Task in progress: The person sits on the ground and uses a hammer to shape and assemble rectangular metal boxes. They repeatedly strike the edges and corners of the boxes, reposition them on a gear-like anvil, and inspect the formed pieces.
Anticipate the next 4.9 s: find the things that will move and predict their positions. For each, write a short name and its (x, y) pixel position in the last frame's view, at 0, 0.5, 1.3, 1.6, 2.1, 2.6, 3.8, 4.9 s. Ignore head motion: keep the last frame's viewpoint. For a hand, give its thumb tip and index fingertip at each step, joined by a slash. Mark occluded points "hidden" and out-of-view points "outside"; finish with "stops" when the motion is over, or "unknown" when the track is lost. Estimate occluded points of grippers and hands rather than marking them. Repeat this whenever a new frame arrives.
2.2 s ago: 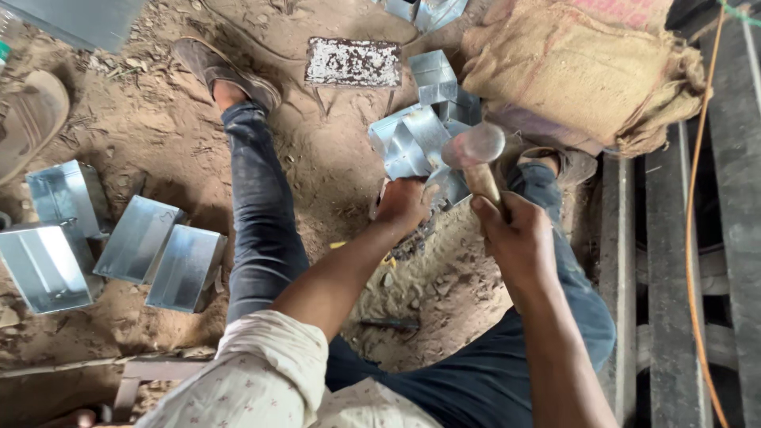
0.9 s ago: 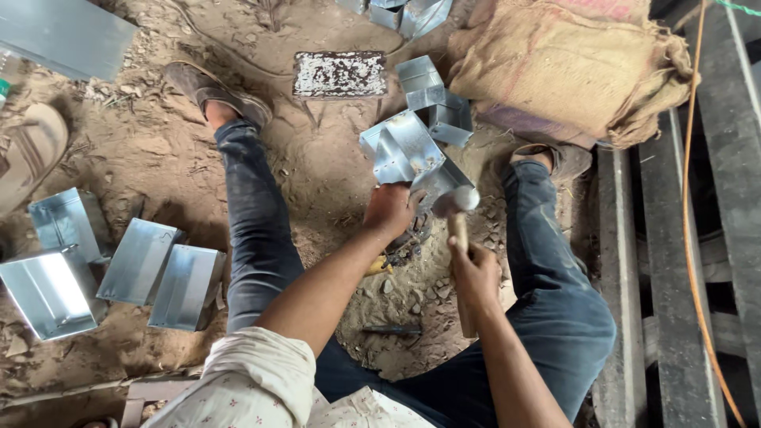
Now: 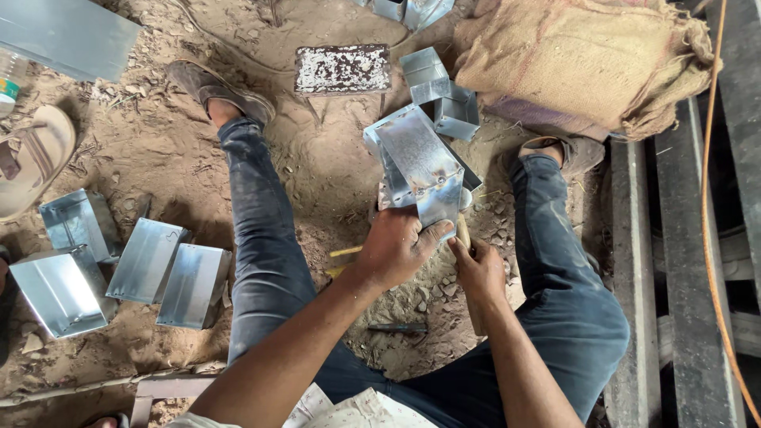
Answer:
hammer with wooden handle: (466, 247) (518, 222) (470, 198) (492, 187) (479, 185) (516, 186) (471, 240) (471, 218)
sheet metal box with black lettering inside: (417, 166) (409, 159) (408, 157) (408, 160) (406, 162) (405, 159) (386, 208) (393, 187)
left hand: (447, 228)/(446, 214) (427, 196)/(422, 201) (427, 199)/(419, 196) (424, 201)/(416, 202) (423, 202)/(414, 203) (420, 200)/(413, 207) (395, 206)/(400, 195) (407, 187)/(408, 174)
right hand: (451, 240)/(454, 254) (511, 231)/(498, 236) (470, 211)/(475, 229) (484, 208)/(479, 217) (478, 202)/(470, 198) (500, 197)/(488, 199) (471, 238)/(461, 236) (474, 226)/(474, 210)

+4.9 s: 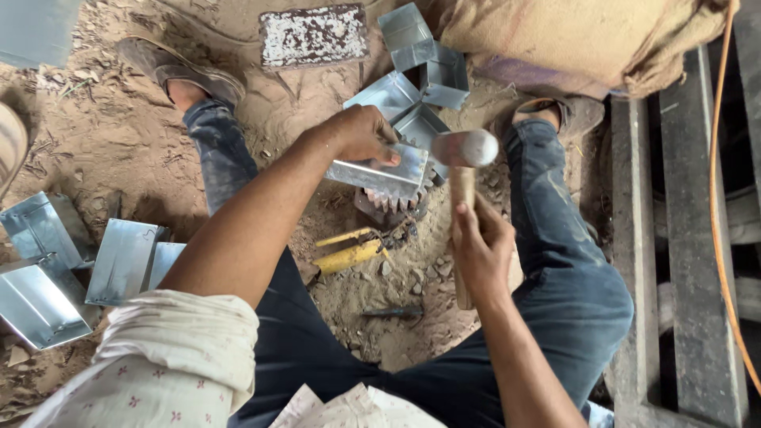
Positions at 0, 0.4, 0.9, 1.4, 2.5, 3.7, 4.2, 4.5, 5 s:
hammer with wooden handle: (463, 200) (457, 198) (453, 233) (456, 249) (449, 250) (453, 243) (448, 229) (439, 228) (441, 230)
sheet metal box with black lettering inside: (378, 170) (376, 172) (400, 190) (408, 212) (380, 220) (341, 219) (284, 214) (281, 211) (296, 215)
left hand: (393, 169)/(393, 154) (394, 171)/(396, 153) (379, 207)/(372, 190) (361, 239)/(353, 210) (296, 235)/(315, 208) (277, 199)/(328, 181) (261, 209)/(303, 196) (265, 212)/(307, 195) (274, 222)/(322, 202)
right hand: (466, 209)/(466, 190) (459, 215)/(462, 198) (446, 224)/(448, 216) (438, 229)/(439, 238) (433, 233)/(435, 232) (437, 251)/(444, 235) (436, 221)/(436, 237) (426, 227)/(430, 237) (423, 230)/(428, 240)

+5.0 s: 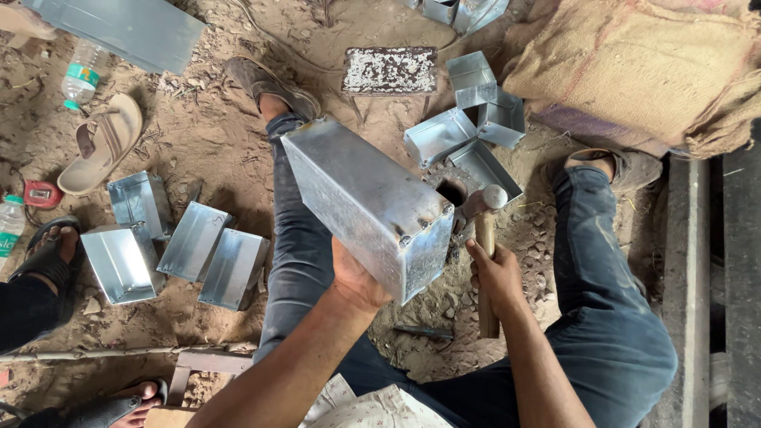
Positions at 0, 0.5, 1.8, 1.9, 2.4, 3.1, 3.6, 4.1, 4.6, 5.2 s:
hammer with wooden handle: (485, 247) (484, 246) (485, 250) (485, 250) (535, 245) (528, 217) (513, 216) (533, 235) (522, 234) (511, 222)
sheet metal box with black lettering inside: (369, 208) (365, 208) (416, 183) (417, 181) (431, 173) (432, 177) (435, 174) stops
left hand: (349, 211)/(393, 200) (347, 210)/(394, 200) (388, 174)/(397, 167) (397, 173)/(399, 167) (439, 171)/(425, 162) (440, 170)/(437, 171) stops
right hand: (468, 244)/(471, 255) (469, 243)/(473, 256) (467, 242)/(470, 252) (470, 241)/(471, 251) (531, 239)/(518, 257) (526, 216)/(512, 236) (512, 210)/(502, 227) (532, 240)/(513, 254) (522, 235)/(506, 253) (502, 219)/(496, 241)

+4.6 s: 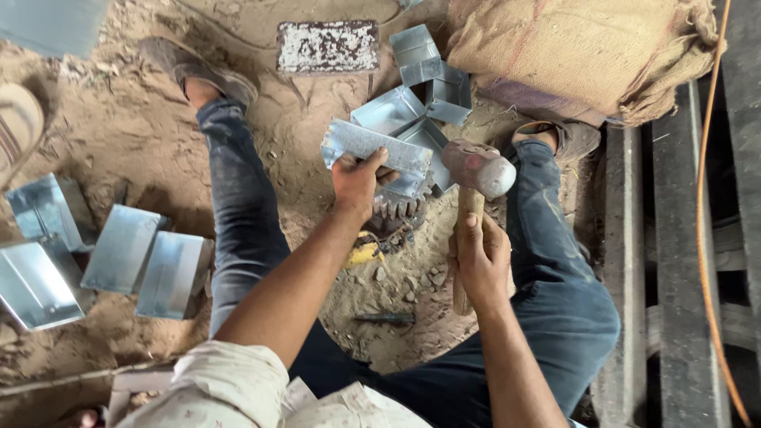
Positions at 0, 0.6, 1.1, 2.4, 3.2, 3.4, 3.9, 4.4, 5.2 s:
hammer with wooden handle: (470, 214) (457, 203) (445, 254) (434, 277) stops
sheet metal box with black lettering inside: (377, 157) (383, 152) (372, 179) (428, 189) (418, 168) (416, 164) (413, 161) (415, 169) (409, 166)
left hand: (384, 149)/(382, 151) (383, 152)/(381, 154) (355, 180)/(355, 174) (392, 209)/(369, 178) (395, 223)/(370, 180) (395, 220)/(376, 194) (399, 236)/(381, 192) (396, 247)/(382, 201) (382, 252)/(383, 238)
right hand: (470, 215)/(456, 234) (451, 200)/(446, 222) (436, 252)/(438, 260) (464, 207)/(427, 198) (440, 203)/(442, 195) (438, 208)/(443, 192) (441, 202)/(441, 186) (445, 201)/(440, 187) (451, 192)/(448, 187)

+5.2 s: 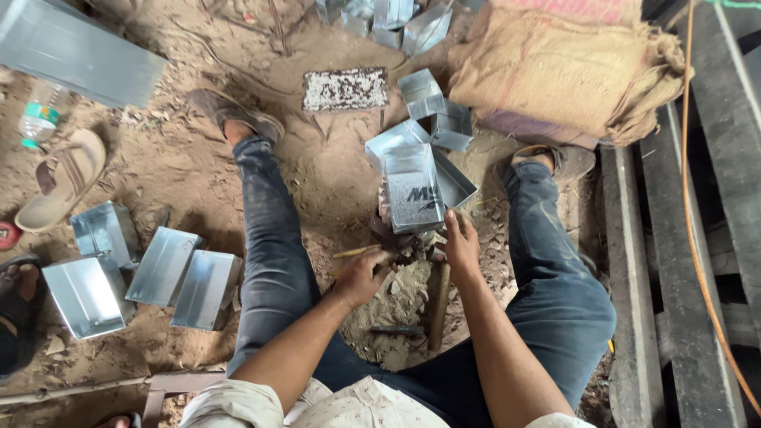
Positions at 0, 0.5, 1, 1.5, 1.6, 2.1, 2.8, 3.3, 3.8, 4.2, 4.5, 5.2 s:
small steel try square: (396, 329) (396, 329) (396, 329) (396, 329) (396, 329) (396, 329) (390, 330) (385, 324) (381, 292) (393, 254) (404, 216) (391, 137)
left hand: (391, 270)/(392, 257) (384, 279)/(387, 270) (391, 281)/(397, 274) (366, 250)/(374, 246) (359, 244)/(366, 239) (357, 235)/(364, 230) (361, 243)/(370, 240) (365, 244)/(372, 240) (374, 309)/(383, 296) (401, 279)/(398, 271) (407, 257)/(404, 236) (409, 237)/(400, 228)
right hand: (450, 213)/(449, 210) (458, 205)/(457, 204) (463, 215)/(469, 205) (456, 232)/(466, 217) (457, 230)/(468, 215) (479, 238)/(465, 250) (411, 331)/(409, 327) (408, 343)/(411, 329) (393, 303)/(399, 299) (390, 270)/(399, 258) (417, 233)/(420, 226) (406, 153)/(425, 153)

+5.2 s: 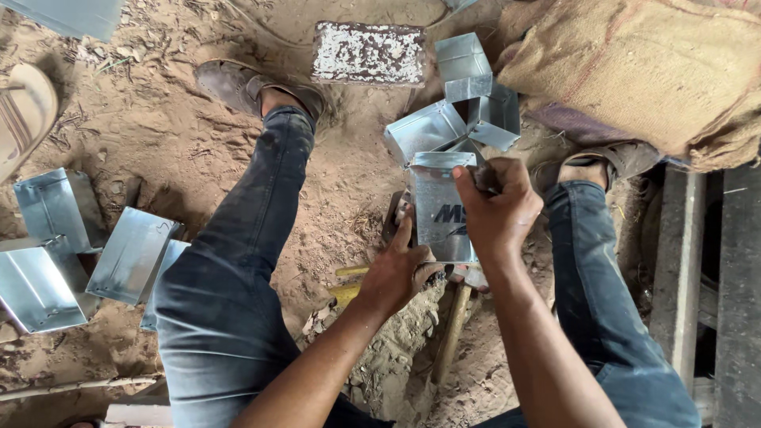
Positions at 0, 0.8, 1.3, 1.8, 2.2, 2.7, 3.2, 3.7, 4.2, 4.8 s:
sheet metal box with black lettering inside: (445, 207) (445, 207) (445, 207) (445, 207) (442, 205) (441, 207) (468, 215) (464, 205) (443, 205) (444, 205)
small steel try square: (458, 166) (437, 193) (524, 294) (427, 330) (339, 268) (337, 264) (329, 267) stops
left hand: (440, 269)/(428, 252) (421, 263)/(428, 258) (449, 281)/(436, 258) (425, 329)/(418, 329) (352, 245)/(347, 255) (349, 245)/(346, 254) (343, 245)/(342, 252) (336, 244)/(334, 254) stops
right hand: (458, 168)/(487, 173) (445, 183)/(463, 191) (540, 279)/(553, 287) (434, 304)/(450, 275) (407, 279)/(425, 248) (452, 262)/(457, 259) (523, 257)/(499, 234) (441, 268)/(461, 252) (413, 268)/(425, 256) (411, 265)/(426, 251)

